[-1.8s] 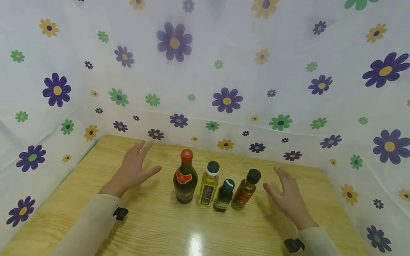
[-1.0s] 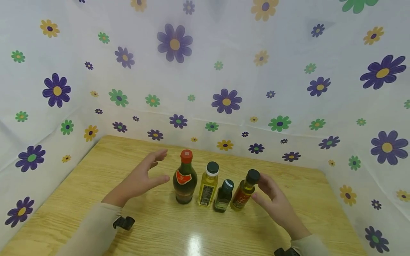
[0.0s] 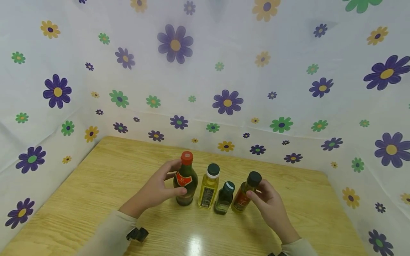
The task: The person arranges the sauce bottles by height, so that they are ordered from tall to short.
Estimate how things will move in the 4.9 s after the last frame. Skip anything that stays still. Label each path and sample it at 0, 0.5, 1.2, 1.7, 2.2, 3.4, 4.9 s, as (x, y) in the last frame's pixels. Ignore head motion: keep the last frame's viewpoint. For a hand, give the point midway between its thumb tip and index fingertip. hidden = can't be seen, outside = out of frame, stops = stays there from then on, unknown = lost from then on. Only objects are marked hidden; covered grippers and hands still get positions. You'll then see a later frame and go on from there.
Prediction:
tall dark green bottle with red cap: (185, 183) (185, 183) (185, 183) (185, 183) (183, 181) (175, 158) (177, 154)
left hand: (187, 173) (190, 175) (190, 177) (190, 180) (188, 178) (180, 157) (181, 152)

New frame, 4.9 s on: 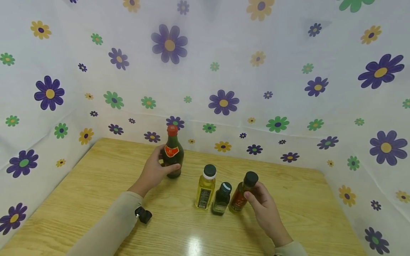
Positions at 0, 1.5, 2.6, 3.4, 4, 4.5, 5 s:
left hand: (177, 153) (177, 153) (180, 160) (211, 178) stops

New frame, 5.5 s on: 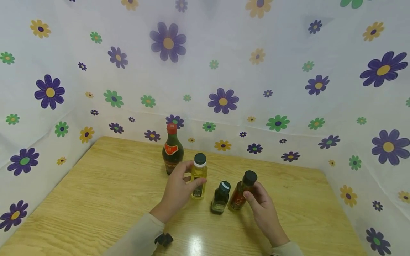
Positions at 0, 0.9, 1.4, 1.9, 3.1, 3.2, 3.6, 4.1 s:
yellow oil bottle with black label: (199, 177) (200, 167) (198, 163) stops
left hand: (203, 170) (204, 161) (202, 157) (203, 156) (201, 154) stops

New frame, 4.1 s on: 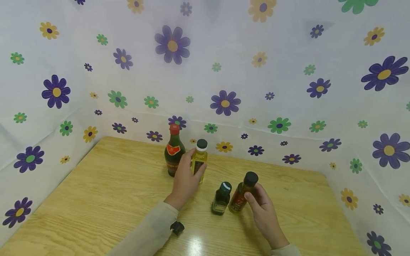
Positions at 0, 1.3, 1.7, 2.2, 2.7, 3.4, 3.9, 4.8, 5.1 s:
oil bottle with red label and black cap: hidden (243, 194) (243, 193) (243, 193) (243, 193) (243, 193) (243, 194) (243, 188) (240, 178)
left hand: (202, 155) (174, 142) (176, 144) stops

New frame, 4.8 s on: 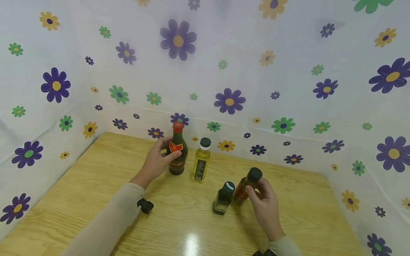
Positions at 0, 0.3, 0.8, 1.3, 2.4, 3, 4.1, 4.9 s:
oil bottle with red label and black cap: (246, 188) (243, 178) (230, 170) (226, 166) (222, 166) stops
right hand: (248, 180) (244, 170) (232, 162) (228, 158) (224, 158) (228, 158) (226, 189) (223, 192)

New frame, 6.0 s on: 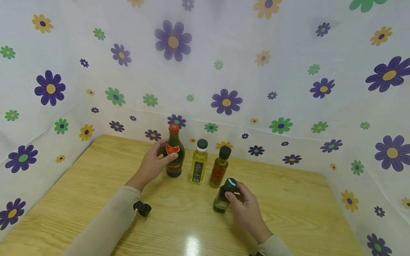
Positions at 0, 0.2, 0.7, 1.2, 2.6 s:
short dark green bottle: (225, 196) (228, 195) (238, 186) (241, 182) (239, 177)
right hand: (227, 186) (230, 186) (239, 179) (241, 175) (240, 168)

